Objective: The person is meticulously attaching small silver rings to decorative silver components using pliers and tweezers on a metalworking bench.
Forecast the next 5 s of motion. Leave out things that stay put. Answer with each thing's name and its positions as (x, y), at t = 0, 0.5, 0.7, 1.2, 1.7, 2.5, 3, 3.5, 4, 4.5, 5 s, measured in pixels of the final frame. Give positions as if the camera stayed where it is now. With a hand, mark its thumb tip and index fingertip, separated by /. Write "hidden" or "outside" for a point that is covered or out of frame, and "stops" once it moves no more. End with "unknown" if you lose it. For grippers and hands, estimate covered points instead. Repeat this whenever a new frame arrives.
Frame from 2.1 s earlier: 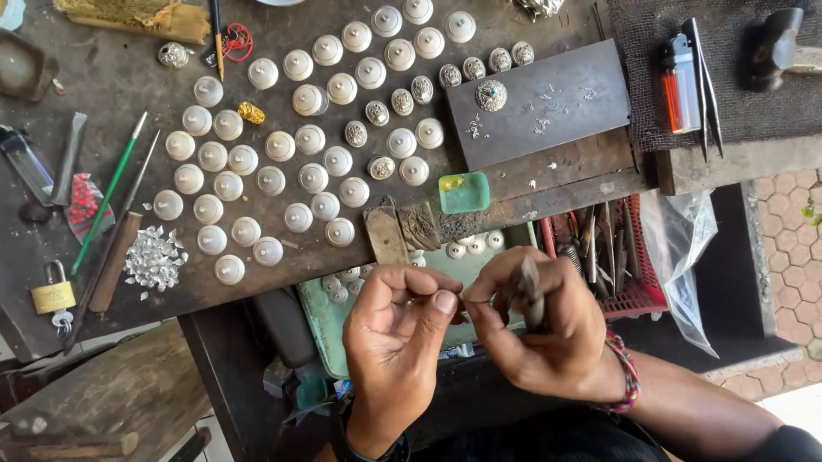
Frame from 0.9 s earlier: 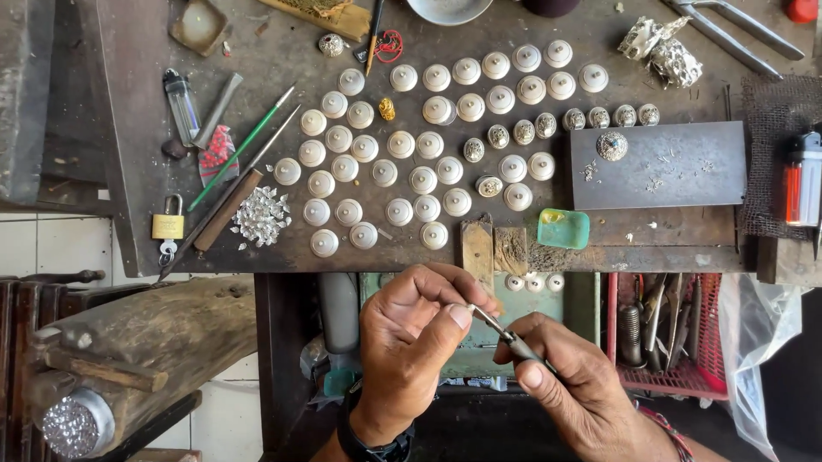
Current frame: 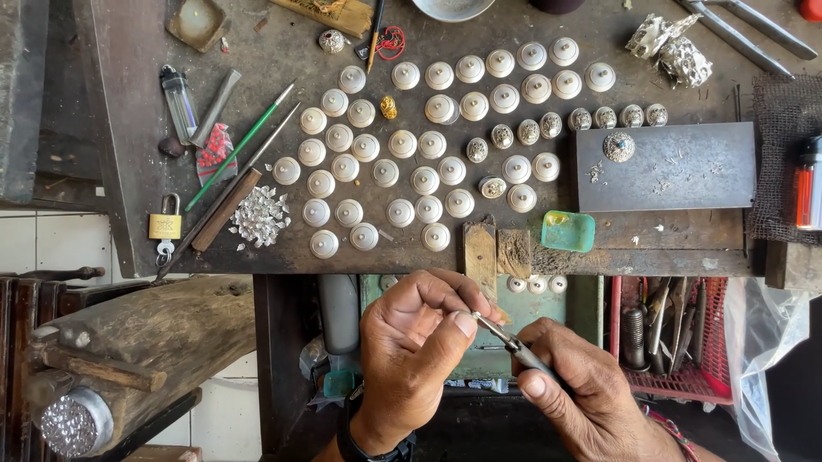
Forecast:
small grey-handled pliers: (521, 350) (522, 352) (522, 354) (552, 360) (629, 375) (616, 380) (527, 357) (526, 358) (526, 359) (615, 394) (638, 353)
tiny silver leaf-shaped piece: (475, 314) (476, 315) (476, 317) (488, 330) (553, 352) (552, 347) (483, 319) (481, 321) (481, 322) (549, 358) (578, 351)
left hand: (470, 316)/(465, 324) (470, 316)/(465, 324) (470, 317)/(466, 325) (481, 324)/(479, 339) (542, 350)/(544, 354) (546, 342)/(546, 348) (477, 315)/(480, 323) (478, 320)/(479, 325) (476, 322)/(477, 326) (538, 352)/(541, 360) (575, 351)/(573, 350)
right hand: (528, 375)/(525, 387) (527, 378)/(520, 382) (526, 378)/(522, 380) (546, 390)/(549, 386) (568, 360)/(613, 380) (561, 357)/(616, 384) (529, 382)/(510, 389) (528, 380)/(516, 393) (526, 385)/(543, 396) (564, 376)/(622, 403) (589, 352)/(610, 369)

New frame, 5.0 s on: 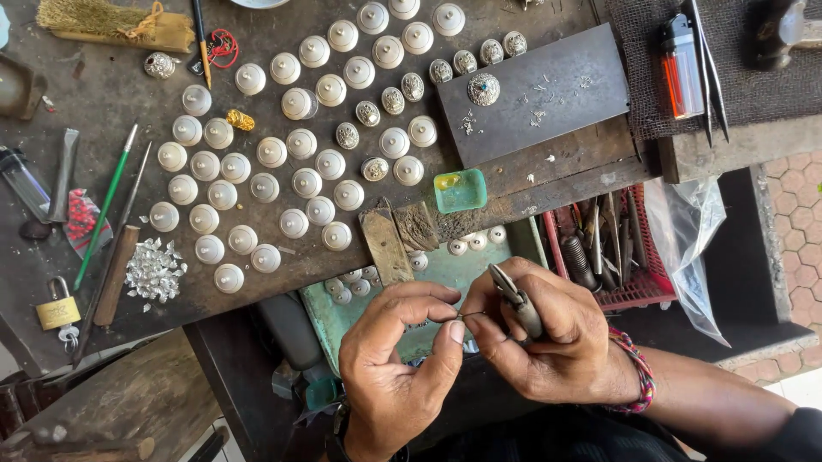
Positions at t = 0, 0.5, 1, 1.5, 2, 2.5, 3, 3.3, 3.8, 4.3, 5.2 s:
small grey-handled pliers: (518, 299) (475, 312) (424, 341) (426, 337) (430, 336) (433, 339) (518, 349) (518, 340) (441, 326) (432, 336) (436, 330)
tiny silver leaf-shaped piece: (460, 316) (412, 319) (365, 319) (365, 318) (368, 318) (370, 319) (441, 336) (454, 329) (378, 317) (370, 314) (371, 312)
left hand: (453, 318)/(453, 317) (402, 320)/(409, 327) (345, 330)/(349, 335) (348, 328)/(346, 333) (347, 328)/(345, 333) (350, 331)/(348, 335) (429, 337)/(433, 345) (447, 332)/(449, 336) (366, 321)/(372, 323) (353, 324)/(353, 328) (356, 323)/(355, 329)
right hand: (473, 312)/(495, 324) (449, 348)/(492, 352) (422, 372)/(428, 377) (426, 367)/(438, 372) (429, 366)/(453, 367) (433, 366)/(466, 366) (460, 349)/(517, 356) (471, 342)/(529, 346) (441, 355)/(451, 367) (430, 364)/(448, 369) (437, 357)/(469, 362)

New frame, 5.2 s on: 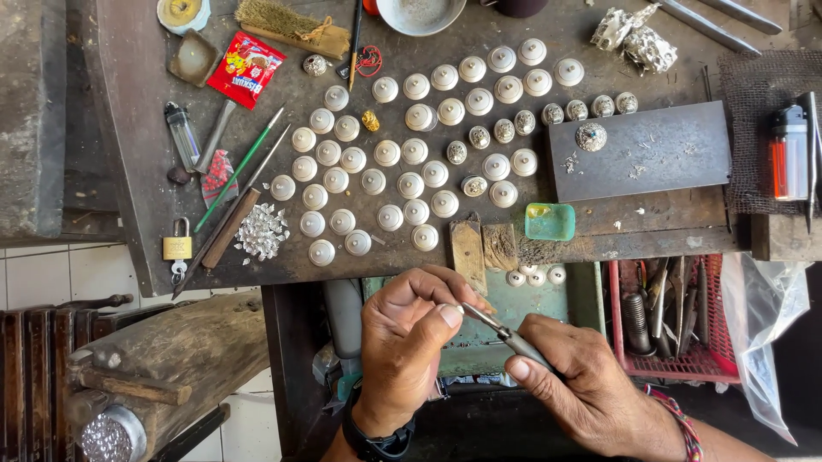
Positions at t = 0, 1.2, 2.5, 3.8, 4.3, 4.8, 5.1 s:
small grey-handled pliers: (514, 340) (610, 351) (697, 206) hidden (627, 247) (659, 246) (591, 282)
tiny silver leaf-shaped piece: (460, 308) (527, 341) (642, 219) (619, 227) stops
left hand: (455, 311)/(454, 316) (517, 335)/(524, 343) (540, 333)/(539, 323) (262, 254)/(265, 243) (269, 250)/(271, 244) (262, 258)/(264, 257) (316, 262)/(324, 276)
right hand: (515, 363)/(538, 378) (538, 349)/(599, 373) (674, 219)/(671, 215) (653, 229)/(646, 222) (643, 236)/(638, 229) (603, 259)/(613, 249) (561, 290)/(569, 285)

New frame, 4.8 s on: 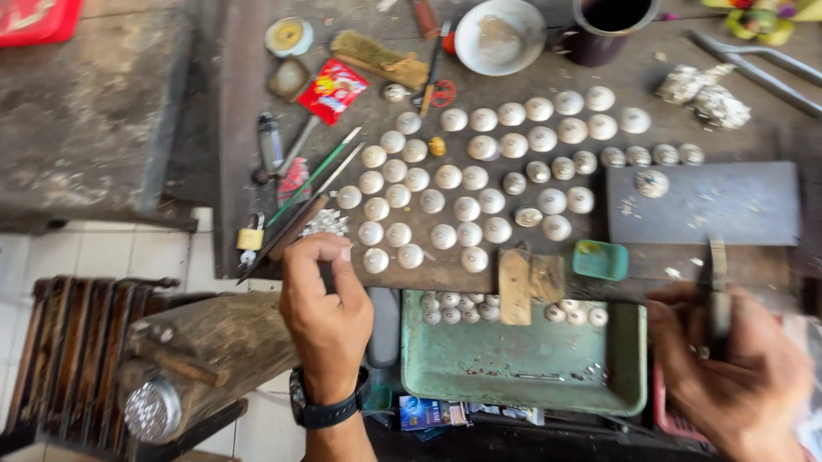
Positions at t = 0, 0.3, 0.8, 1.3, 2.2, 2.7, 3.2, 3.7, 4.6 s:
small grey-handled pliers: (718, 298) (644, 323) (641, 378) (661, 351) (545, 372) (546, 373) (548, 378) (548, 377) (634, 403)
tiny silver leaf-shaped piece: hidden (403, 263) (574, 350) (592, 358) (505, 328) (509, 330) (510, 335) (512, 334) (572, 372)
left hand: (334, 256)/(337, 255) (385, 266)/(391, 279) (558, 349)/(540, 352) (588, 359)/(585, 352) (497, 330)/(497, 332) (500, 329)/(498, 335) (499, 332)/(501, 337) (501, 334)/(503, 339) (567, 368)/(567, 378)
right hand: (657, 303)/(667, 295) (611, 327)/(621, 322) (592, 369)/(640, 379) (602, 365)/(655, 395) (544, 393)/(526, 393) (544, 393)/(528, 392) (543, 398)/(542, 403) (543, 395)/(544, 400) (577, 380)/(633, 408)

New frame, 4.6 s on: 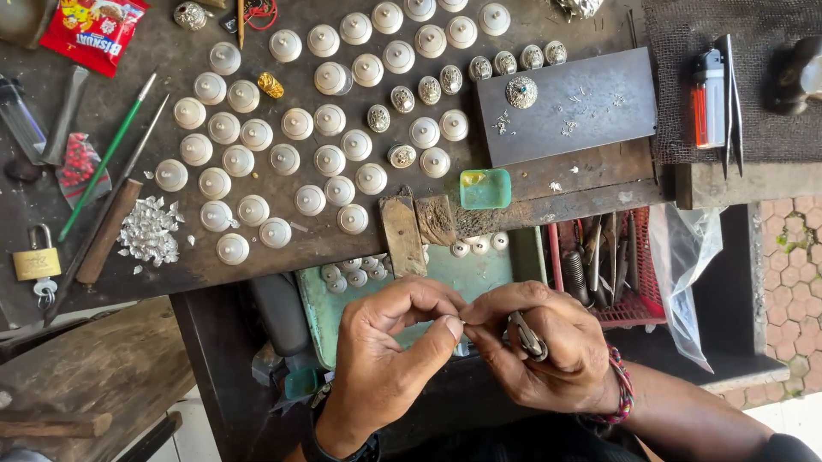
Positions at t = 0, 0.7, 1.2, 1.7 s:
small grey-handled pliers: (525, 336) (441, 330) (442, 329) (448, 329)
tiny silver leaf-shaped piece: (462, 321) (378, 307) stops
left hand: (456, 320)/(458, 329) (362, 303)/(362, 316) stops
right hand: (470, 327)/(524, 342) (438, 354)/(445, 369) (441, 354)/(456, 363) (444, 353)/(473, 357)

